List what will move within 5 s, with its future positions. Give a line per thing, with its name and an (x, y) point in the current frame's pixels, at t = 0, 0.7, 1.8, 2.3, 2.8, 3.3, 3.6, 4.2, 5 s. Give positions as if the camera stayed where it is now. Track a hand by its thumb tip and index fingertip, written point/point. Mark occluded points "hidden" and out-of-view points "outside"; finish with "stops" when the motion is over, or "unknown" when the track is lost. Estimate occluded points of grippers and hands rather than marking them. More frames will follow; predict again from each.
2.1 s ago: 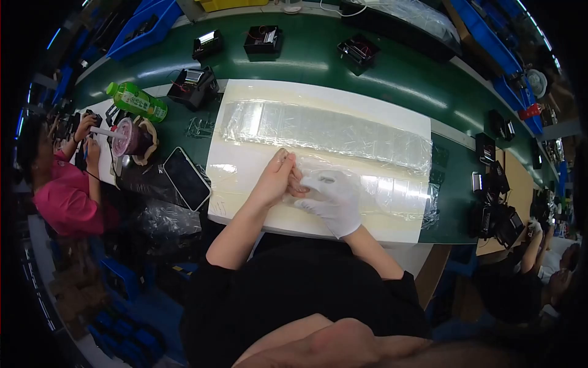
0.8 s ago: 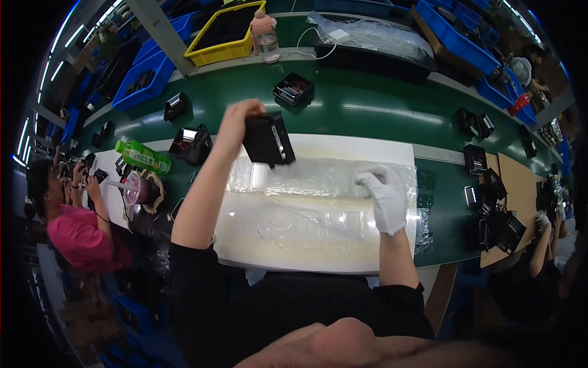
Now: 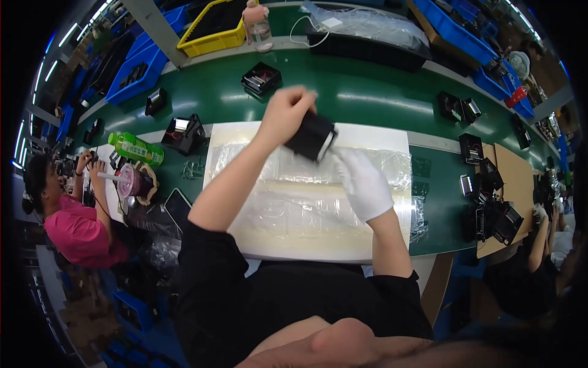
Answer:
black plastic lamp housing: (311, 136) (161, 65) stops
black plastic lamp housing: (261, 80) (261, 80) (261, 80) (225, 92) (280, 170) (295, 178) (276, 83) (243, 37) (243, 37)
small clear cover plate: hidden (306, 194) hidden (371, 226) (317, 166) (308, 187) hidden hidden hidden
clear plastic film sheet: (303, 213) (308, 200) (311, 241) (311, 241) (311, 241) (311, 241) (311, 241) (307, 187) (302, 188)
left hand: (316, 95)/(311, 108) (307, 187)/(298, 180) (264, 100)/(261, 90) (229, 96)/(220, 98) (265, 141)/(292, 155) (279, 145)/(294, 159) (287, 97)/(269, 92) (283, 175)/(288, 180) (265, 204)/(259, 206)
right hand: (339, 162)/(339, 154) (304, 209)/(308, 188) (388, 232)/(390, 227) (377, 231)/(376, 225) (319, 165)/(316, 170) (311, 187)/(309, 186) (315, 191)/(321, 180) (337, 187)/(338, 187) (356, 188)/(355, 183)

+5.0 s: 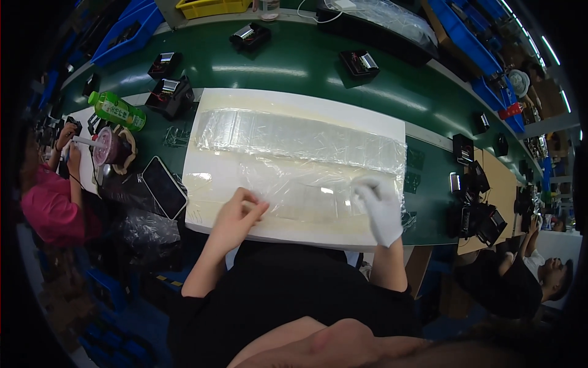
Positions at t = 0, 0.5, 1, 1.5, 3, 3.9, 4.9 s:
black plastic lamp housing: (358, 64) (358, 64) (358, 64) (295, 82) (315, 198) (305, 251) (281, 238)
small clear cover plate: hidden hidden (337, 255) (345, 220) hidden hidden hidden
clear plastic film sheet: (303, 189) (300, 192) (307, 200) (302, 238) stops
silver reflector insert: hidden hidden hidden hidden (318, 187) (309, 210) (289, 210)
left hand: (265, 204)/(259, 207) (307, 173)/(314, 159) (297, 186)/(302, 177) (288, 100)/(288, 91) (296, 135)/(302, 150) (302, 218)/(306, 187) (281, 180)/(285, 158)
right hand: (358, 189)/(356, 184) (315, 201)/(320, 184) (352, 249)/(351, 249) (353, 219)/(351, 213) (310, 208)/(333, 183) (303, 226)/(324, 201) (365, 182)/(400, 157)

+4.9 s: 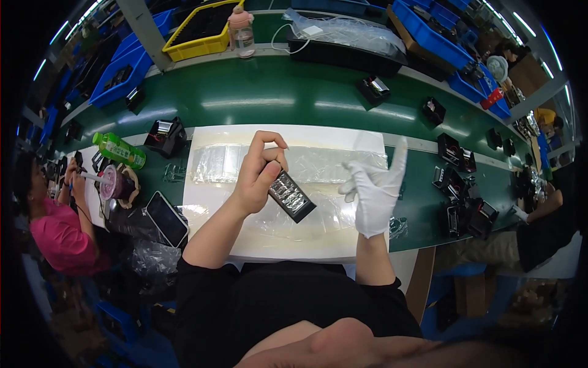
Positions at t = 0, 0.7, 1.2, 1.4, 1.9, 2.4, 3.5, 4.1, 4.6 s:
black plastic lamp housing: (290, 195) (294, 200) (303, 190) (313, 188) (341, 184) (307, 174) hidden hidden hidden
black plastic lamp housing: (374, 89) (374, 89) (374, 89) (374, 89) (374, 89) (374, 89) (374, 89) (298, 121) (276, 175)
small clear cover plate: hidden (339, 169) (311, 162) (317, 161) (354, 143) hidden hidden (335, 141) (306, 152)
silver reflector insert: (288, 193) (288, 196) (301, 190) (307, 186) (335, 163) (382, 171) hidden hidden hidden
left hand: (280, 164)/(282, 146) (281, 165)/(286, 150) (289, 173)/(304, 144) (291, 173)/(307, 138) (309, 171)/(326, 132) (280, 160)/(289, 141) (340, 102)/(344, 91) (288, 97)/(286, 108) (270, 134)/(271, 156)
right hand: (357, 163)/(386, 139) (337, 184)/(350, 154) (311, 185)/(317, 176) (316, 181)/(321, 173) (344, 166)/(350, 161) (393, 169)/(399, 174) (475, 268)/(490, 264) (343, 155)/(340, 152) (319, 160)/(317, 160)

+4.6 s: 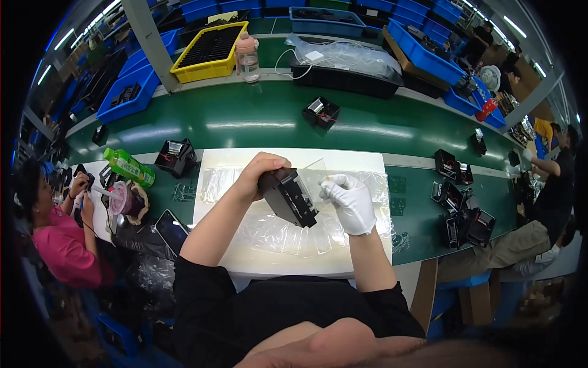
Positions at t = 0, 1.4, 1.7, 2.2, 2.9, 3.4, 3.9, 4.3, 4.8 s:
black plastic lamp housing: (289, 196) (285, 192) (287, 194) (293, 196) (308, 210) (385, 206) (389, 213) (373, 231) (343, 209)
black plastic lamp housing: (321, 112) (321, 112) (321, 112) (321, 112) (321, 112) (221, 110) (263, 164) (255, 160) (255, 160)
silver reflector insert: hidden (283, 197) (285, 200) (293, 205) (303, 207) (336, 195) (315, 199) (318, 203) (322, 208)
left hand: (281, 159)/(282, 179) (264, 164)/(262, 184) (263, 167)/(265, 187) (285, 202)/(293, 197) (304, 230)/(302, 187) (224, 120)/(217, 112) (270, 197)/(270, 165) (308, 223)/(313, 209) (310, 202)/(309, 204)
right hand: (326, 182)/(323, 182) (290, 218)/(308, 187) (292, 221)/(308, 195) (309, 218)/(310, 196) (311, 211)/(314, 207) (341, 204)/(343, 203) (327, 211)/(328, 207) (319, 222)/(319, 217) (328, 207)/(333, 199)

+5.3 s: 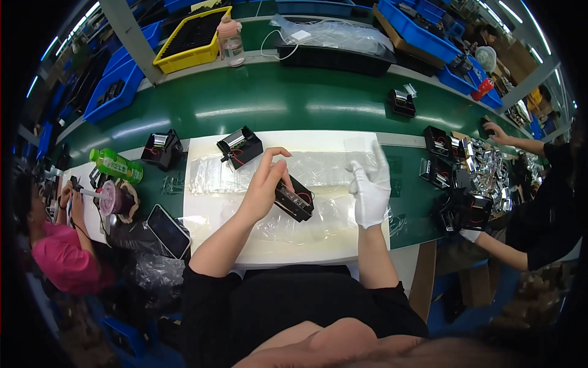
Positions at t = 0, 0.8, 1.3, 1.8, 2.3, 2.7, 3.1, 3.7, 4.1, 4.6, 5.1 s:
black plastic lamp housing: (293, 199) (309, 181) (307, 173) (368, 153) hidden hidden hidden hidden hidden hidden hidden
black plastic lamp housing: (241, 147) (241, 147) (241, 147) (241, 147) (241, 147) (244, 147) (256, 142) (264, 175) (274, 171) (220, 107) (220, 107)
small clear cover plate: (357, 150) hidden hidden hidden hidden (409, 131) (329, 146) (291, 178) (288, 175) hidden hidden
clear plastic film sheet: (299, 230) (299, 230) (299, 230) (299, 230) (299, 230) (299, 230) (299, 230) (299, 230) (299, 230) (299, 230) (275, 222)
silver reflector insert: (293, 198) (326, 176) hidden hidden hidden hidden hidden hidden hidden hidden hidden
left hand: (285, 162)/(292, 157) (319, 197)/(307, 160) (318, 191)/(298, 137) (337, 203)/(318, 153) (274, 181)/(255, 144) (244, 157)/(238, 136) (239, 135)/(247, 135) (239, 141)/(269, 156) (249, 146)/(270, 151) (272, 205)/(266, 193) (277, 208)/(275, 211)
right hand: (356, 168)/(351, 161) (335, 180)/(342, 179) (429, 102)/(440, 91) (375, 172)/(386, 166) (478, 160)/(485, 157) (419, 146)/(422, 119) (337, 160)/(338, 153) (292, 178)/(295, 175) (286, 183)/(292, 176) (313, 170)/(313, 154) (283, 233)/(286, 209)

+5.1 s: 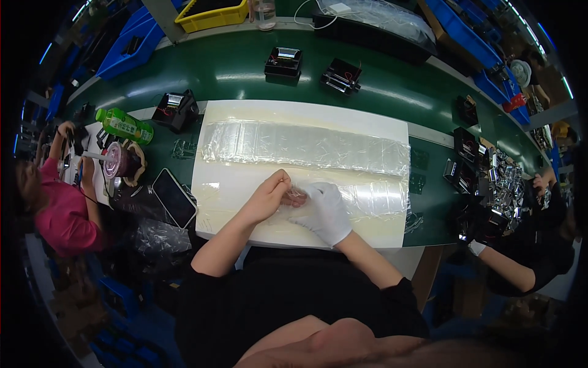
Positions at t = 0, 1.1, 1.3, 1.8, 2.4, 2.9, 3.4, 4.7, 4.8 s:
black plastic lamp housing: (284, 63) (271, 105) (287, 160) (294, 171) (319, 83) (283, 78) stops
small clear cover plate: (299, 193) (349, 159) (323, 164) (314, 175) hidden hidden hidden hidden hidden
clear plastic film sheet: (294, 204) (316, 208) (316, 208) (316, 208) (316, 208) (316, 208) (317, 233) (281, 227) (281, 221)
left hand: (295, 185)/(292, 187) (258, 75)/(263, 82) (288, 112)/(286, 127) (298, 122)/(287, 137) (345, 98)/(332, 82) (311, 214)/(310, 175) (308, 224)/(318, 210) (290, 209)/(294, 193) (287, 199)/(291, 186)
right hand: (298, 213)/(304, 188) (355, 156)/(354, 154) (330, 159)/(330, 159) (332, 169)/(336, 170) (341, 214)/(340, 203) (356, 198)/(356, 192) (373, 191)/(370, 191) (366, 185)/(359, 180) (370, 191)/(361, 182)

